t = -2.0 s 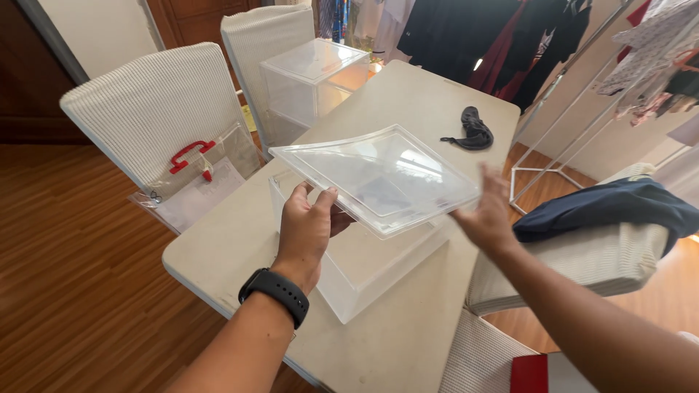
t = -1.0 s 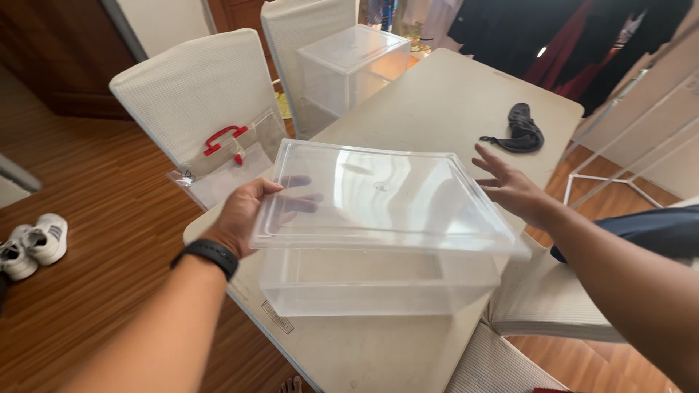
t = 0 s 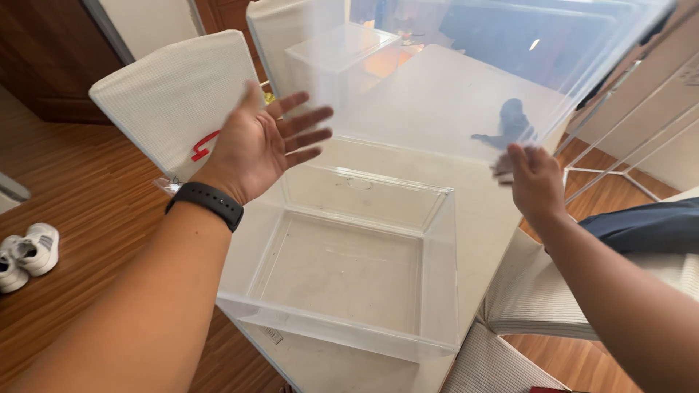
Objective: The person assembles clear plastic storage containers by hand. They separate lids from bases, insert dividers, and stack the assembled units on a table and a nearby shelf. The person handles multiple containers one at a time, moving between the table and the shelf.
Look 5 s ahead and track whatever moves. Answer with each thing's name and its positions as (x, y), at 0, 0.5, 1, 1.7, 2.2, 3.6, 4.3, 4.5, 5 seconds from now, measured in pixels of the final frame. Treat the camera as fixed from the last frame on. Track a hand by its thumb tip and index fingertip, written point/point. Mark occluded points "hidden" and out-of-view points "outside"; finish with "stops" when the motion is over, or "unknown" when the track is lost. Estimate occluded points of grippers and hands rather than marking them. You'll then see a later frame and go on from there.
clear plastic lid: (459, 71) (473, 203) (468, 192) stops
clear plastic container base: (341, 273) (341, 273) (359, 276) (337, 302) (368, 308) (376, 312) (388, 316) (369, 294) (363, 298)
long frosted plastic back panel: (333, 330) (333, 330) (390, 322) (389, 348) (455, 359) (478, 325) (474, 293) (465, 274) (484, 288)
frosted plastic side panel: (440, 267) (440, 267) (421, 209) (363, 193) (411, 204) (401, 205) (345, 211) (351, 199) (359, 202)
clear plastic door panel with handle: (366, 199) (366, 199) (324, 194) (283, 238) (305, 277) (300, 302) (297, 288) (291, 261) (295, 267)
frosted plastic side panel: (251, 246) (251, 246) (272, 331) outside outside hidden hidden hidden hidden
left hand: (262, 88)/(311, 105) (247, 205)/(240, 179) (279, 250)/(242, 243) (276, 232)/(276, 225) (347, 190)/(333, 161) (388, 192)/(396, 167) (409, 197)/(421, 160) (469, 335)/(449, 320) outside
right hand: (512, 146)/(504, 153) (487, 244)/(485, 261) (295, 261)/(300, 247) (290, 354)/(299, 354) (362, 213)/(365, 199) (444, 199)/(470, 170) (437, 226)/(460, 205) (478, 334)/(476, 318) (529, 386)/(499, 351)

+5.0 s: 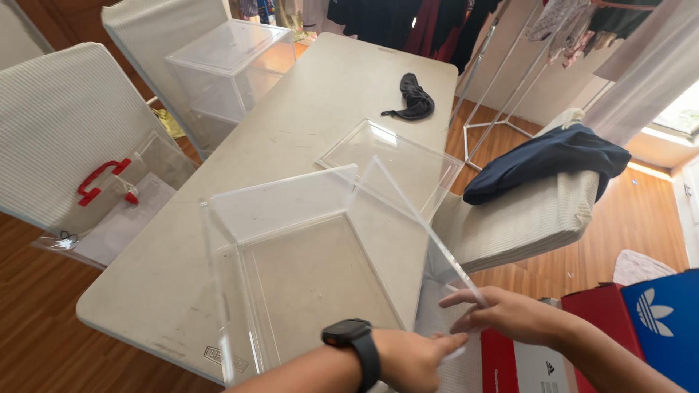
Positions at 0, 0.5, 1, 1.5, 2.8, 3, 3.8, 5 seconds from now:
long frosted plastic back panel: (415, 251) (405, 261) (423, 231) (413, 198) (380, 209) stops
frosted plastic side panel: (284, 204) (284, 204) (284, 204) (284, 204) (271, 208) (271, 181) (291, 269) (291, 269)
clear plastic door panel with handle: (229, 300) (229, 300) (229, 300) (229, 300) (215, 317) (213, 317) (187, 318) (234, 264)
left hand: (437, 384)/(467, 335) (348, 324)/(370, 288) (353, 339)/(377, 285) (341, 268)/(345, 239) (206, 281)/(208, 232) (206, 284)/(203, 234) (161, 281)/(143, 216) (216, 269)/(202, 233)
right hand: (468, 321)/(440, 301) (409, 261)/(403, 261) (431, 241)/(429, 234) (437, 200)/(436, 199) (314, 191)/(298, 186) (329, 162)/(313, 162) (322, 361)/(310, 306) (276, 372)/(264, 344)

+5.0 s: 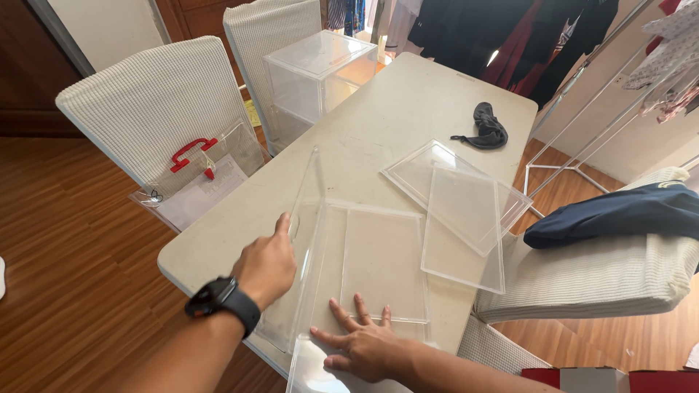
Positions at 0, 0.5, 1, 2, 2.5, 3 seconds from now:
clear plastic container base: (369, 284) (369, 284) (369, 284) (369, 284) (369, 284) (418, 270)
long frosted plastic back panel: (463, 227) (463, 227) (463, 227) (478, 217) (383, 273) (384, 279)
frosted plastic side panel: (383, 265) (383, 265) (383, 265) (383, 265) (383, 265) (450, 231)
clear plastic door panel with handle: (300, 251) (354, 266) (371, 261) (371, 261) (371, 261) (369, 269)
frosted plastic side panel: (339, 371) (339, 371) (435, 373) (367, 284) (367, 284) (367, 306)
left hand: (286, 252)/(279, 216) (340, 277)/(338, 261) (325, 334)/(330, 294) (350, 300)/(309, 259) (351, 279)/(311, 271) (350, 303)/(320, 305)
right hand: (322, 364)/(312, 334) (346, 345)/(335, 306) (507, 387)/(499, 388) (512, 262)/(520, 261) (407, 332)/(423, 298) (430, 327)/(452, 293)

